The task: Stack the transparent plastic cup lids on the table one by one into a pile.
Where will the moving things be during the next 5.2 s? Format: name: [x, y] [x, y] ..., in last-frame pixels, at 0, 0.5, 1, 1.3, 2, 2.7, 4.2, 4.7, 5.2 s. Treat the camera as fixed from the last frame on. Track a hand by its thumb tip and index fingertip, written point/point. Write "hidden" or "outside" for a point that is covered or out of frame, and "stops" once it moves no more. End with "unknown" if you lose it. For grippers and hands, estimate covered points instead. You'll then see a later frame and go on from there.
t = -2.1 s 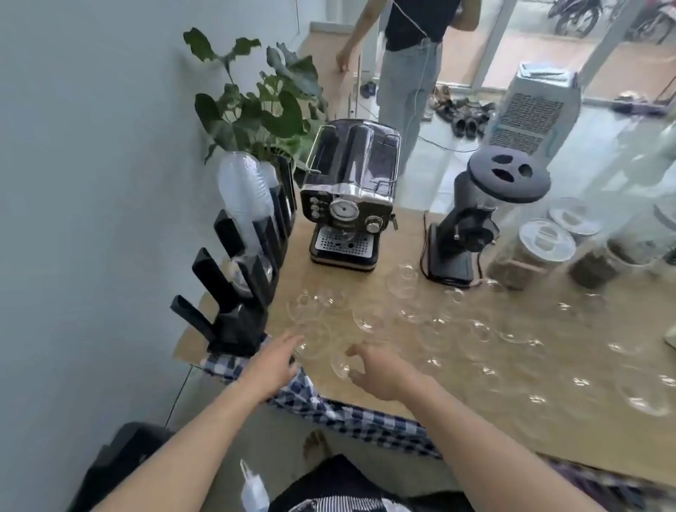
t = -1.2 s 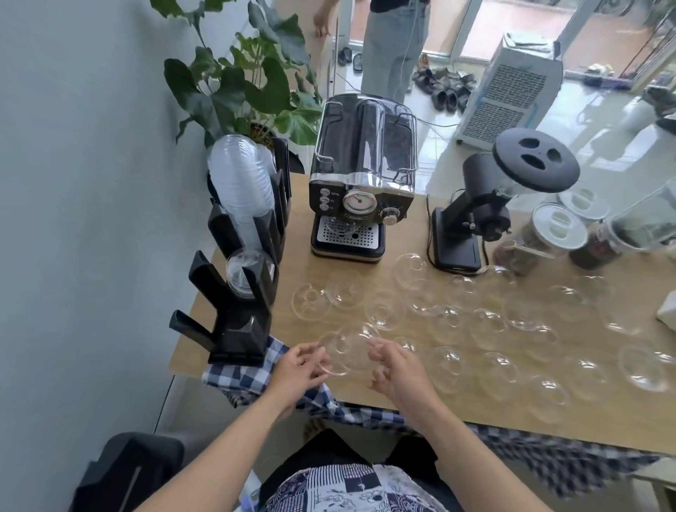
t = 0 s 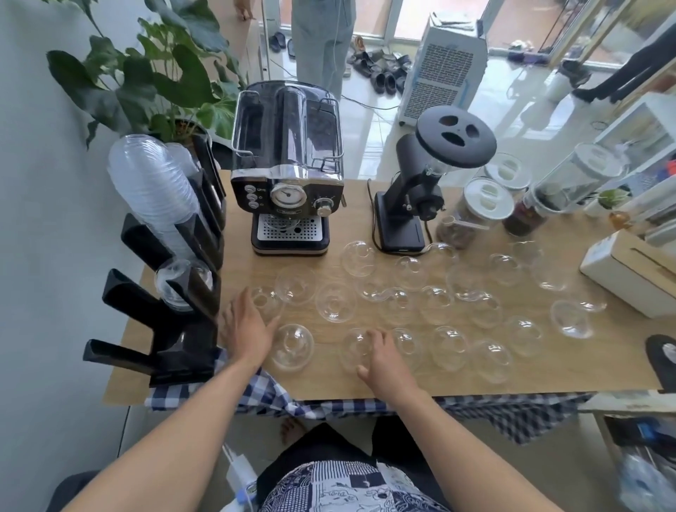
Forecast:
clear plastic dome lid: [264, 304] [291, 347] [311, 347] hidden hidden hidden hidden hidden hidden
clear plastic dome lid: [359, 349] [351, 350] [323, 341] [322, 347] [322, 345] hidden hidden hidden hidden
clear plastic dome lid: [296, 285] [296, 285] [296, 285] [296, 285] [282, 284] [304, 338] [355, 333] hidden hidden
clear plastic dome lid: [336, 303] [336, 303] [336, 303] [336, 303] [337, 296] [328, 345] [358, 330] stops
left hand: [281, 317]/[247, 288] [303, 365]/[273, 325] [320, 364]/[293, 317] [287, 372]/[285, 322] [280, 309]/[292, 293] [283, 326]/[295, 323] [348, 308]/[329, 313] [342, 288]/[372, 276] [374, 287]/[374, 286]
right hand: [360, 366]/[368, 332] [342, 364]/[364, 332] [317, 357]/[342, 322] [316, 364]/[330, 328] [355, 327]/[340, 319] [344, 335]/[342, 334] [370, 336]/[376, 318] [402, 366]/[411, 330] [402, 365]/[410, 331]

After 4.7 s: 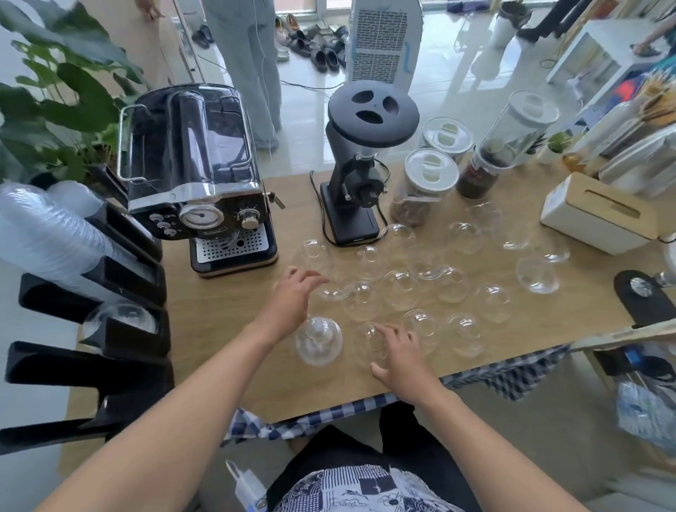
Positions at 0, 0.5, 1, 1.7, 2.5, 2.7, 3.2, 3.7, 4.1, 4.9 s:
clear plastic dome lid: [334, 286] [329, 285] [260, 311] [268, 326] [275, 323] [290, 325] [305, 341] [302, 349] [312, 351] [333, 337]
clear plastic dome lid: [372, 343] [372, 345] [366, 346] [357, 344] [311, 334] [309, 335] [307, 340] [306, 348] [316, 349] hidden
left hand: [296, 297]/[325, 276] [328, 288]/[329, 287] [238, 317]/[249, 311] [247, 329]/[257, 325] [247, 328]/[259, 322] [263, 332]/[274, 326] [275, 334]/[281, 337] [276, 341]/[282, 340] [292, 340]/[295, 336] [292, 294]/[289, 292]
right hand: [372, 363]/[376, 324] [373, 362]/[376, 324] [363, 363]/[374, 326] [349, 362]/[364, 324] [302, 348]/[316, 310] [304, 357]/[311, 308] [307, 337]/[314, 331] [296, 343]/[312, 344] [310, 346]/[327, 337] [359, 298]/[377, 293]

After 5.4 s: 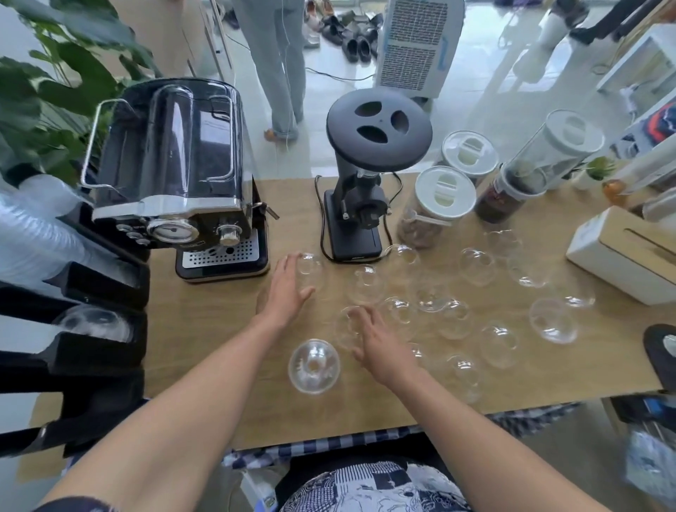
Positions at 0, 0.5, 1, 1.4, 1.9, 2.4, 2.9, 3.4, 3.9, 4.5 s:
clear plastic dome lid: [306, 272] [294, 317] [308, 369] hidden hidden hidden hidden hidden hidden hidden
clear plastic dome lid: [356, 327] [361, 318] [327, 355] [313, 362] [323, 353] stops
clear plastic dome lid: [397, 315] [397, 315] [397, 315] [397, 315] [397, 315] [406, 322] [406, 338] [406, 338] hidden hidden
clear plastic dome lid: [415, 357] [415, 357] [415, 357] [415, 357] [415, 357] [411, 367] [428, 345] [400, 337] stops
clear plastic dome lid: [367, 283] [367, 283] [367, 283] [367, 283] [367, 283] [367, 283] [367, 283] [367, 285] [372, 290] [398, 324]
left hand: [316, 290]/[298, 255] [306, 339]/[286, 294] [317, 394]/[310, 337] [312, 409]/[291, 336] [329, 333]/[325, 297] [400, 334]/[403, 298] [369, 330]/[376, 301] [367, 305]/[365, 272] [379, 305]/[368, 270] [408, 336]/[390, 295]
right hand: [357, 349]/[353, 315] [354, 338]/[370, 300] [316, 378]/[343, 334] [308, 383]/[323, 338] [392, 367]/[408, 339] [420, 392]/[423, 351] [429, 368]/[431, 326] [399, 351]/[408, 319] [424, 323]/[418, 321] [424, 319]/[420, 313]

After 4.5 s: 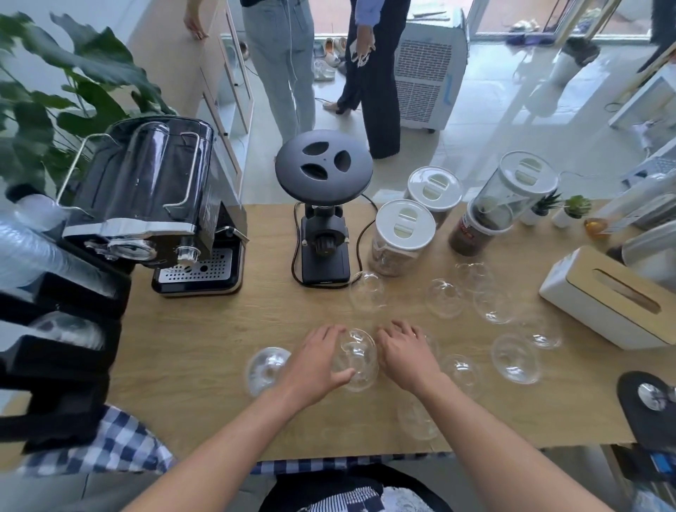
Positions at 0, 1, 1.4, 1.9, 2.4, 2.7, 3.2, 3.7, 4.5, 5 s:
clear plastic dome lid: [393, 333] [363, 358] [360, 357] [360, 358] [360, 358] [360, 358] hidden hidden hidden hidden
clear plastic dome lid: [368, 290] [368, 290] [368, 290] [369, 289] [371, 296] [365, 338] [363, 350] hidden hidden hidden
clear plastic dome lid: [425, 345] [425, 345] [425, 345] [424, 354] [419, 349] [415, 336] [367, 345] [367, 350] [367, 350] hidden
clear plastic dome lid: [418, 416] [418, 416] [418, 416] [418, 416] [418, 416] [418, 416] [418, 416] [418, 416] [420, 411] [375, 345]
clear plastic dome lid: [461, 376] [461, 376] [461, 376] [461, 376] [461, 376] [461, 376] [461, 376] [461, 376] [458, 387] [433, 342]
left hand: [356, 363]/[344, 321] [359, 391]/[342, 339] [369, 364]/[345, 324] [373, 304]/[363, 271] [379, 310]/[364, 275] [371, 357]/[359, 315] [367, 377]/[344, 312] [344, 342]/[341, 298] [424, 431]/[426, 378] [389, 362]/[362, 319]
right hand: [382, 347]/[382, 341] [385, 350]/[380, 347] [386, 338]/[388, 337] [421, 375]/[440, 341] [414, 364]/[436, 338] [409, 353]/[437, 323] [364, 366]/[380, 326] [373, 356]/[387, 318] [470, 413]/[460, 362] [433, 362]/[441, 323]

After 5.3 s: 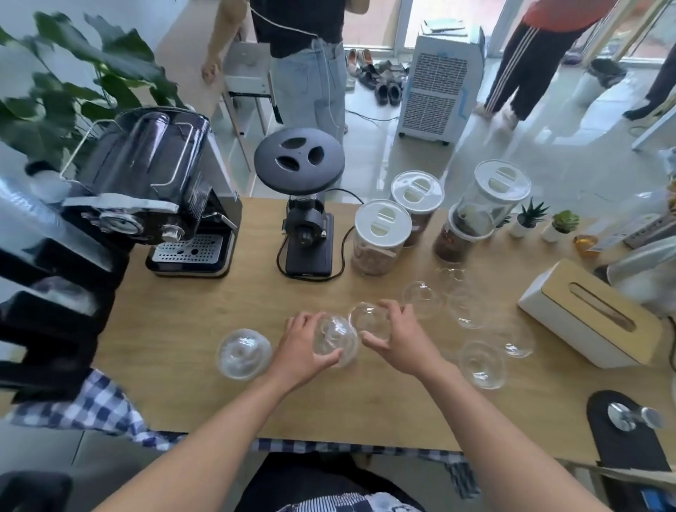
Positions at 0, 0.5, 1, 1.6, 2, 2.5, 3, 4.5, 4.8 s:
clear plastic dome lid: [369, 321] [334, 339] [337, 345] [337, 345] [337, 345] [337, 345] [337, 345] hidden hidden
clear plastic dome lid: [421, 299] [421, 299] [421, 299] [424, 299] [425, 309] [376, 309] [345, 320] [344, 352] [344, 352]
clear plastic dome lid: [482, 364] [482, 364] [482, 364] [480, 357] [481, 357] [435, 340] [406, 369] [404, 366] [438, 363]
left hand: [343, 348]/[324, 310] [338, 371]/[324, 315] [344, 324]/[329, 278] [423, 315]/[417, 279] [428, 325]/[424, 293] [382, 325]/[369, 289] [345, 339]/[334, 301] [356, 321]/[353, 298] [397, 317]/[402, 301]
right hand: [360, 335]/[379, 304] [329, 356]/[346, 319] [374, 339]/[394, 314] [459, 363]/[469, 359] [469, 362]/[478, 368] [431, 330]/[438, 348] [431, 317]/[433, 337] [382, 378]/[423, 337] [416, 374]/[455, 342]

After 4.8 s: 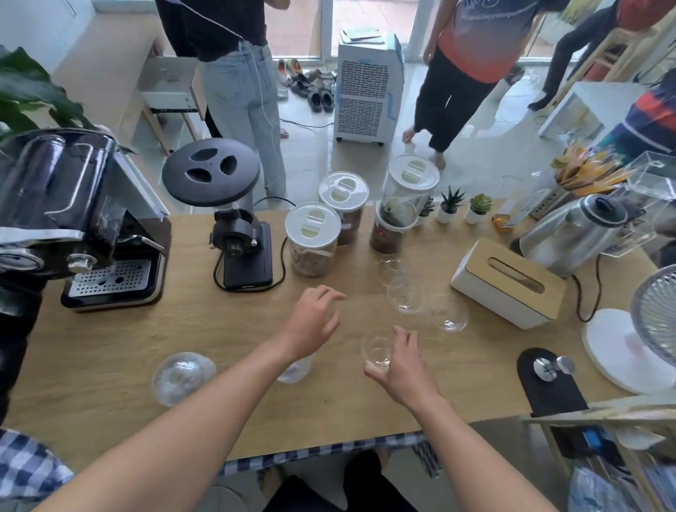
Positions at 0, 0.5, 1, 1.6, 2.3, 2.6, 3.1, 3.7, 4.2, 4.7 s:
clear plastic dome lid: [380, 350] [414, 339] [404, 342] [364, 344] [307, 350] [288, 352] [294, 354] [313, 353] stops
clear plastic dome lid: [406, 295] [406, 295] [391, 305] [284, 322] [285, 354] [286, 356] hidden hidden hidden hidden
left hand: [337, 313]/[341, 298] [386, 306]/[397, 298] [380, 310]/[381, 309] [260, 324]/[271, 315] [257, 349]/[264, 344] [262, 345]/[267, 345] [269, 346]/[274, 345] [284, 305]/[289, 301] [384, 284]/[367, 263] [405, 285]/[380, 260]
right hand: [362, 366]/[396, 328] [413, 352]/[434, 325] [393, 361]/[411, 314] [348, 362]/[377, 316] [292, 378]/[310, 312] [280, 379]/[296, 327] [293, 379]/[290, 327] [330, 341]/[359, 295] [429, 311]/[466, 287] [430, 320]/[468, 291]

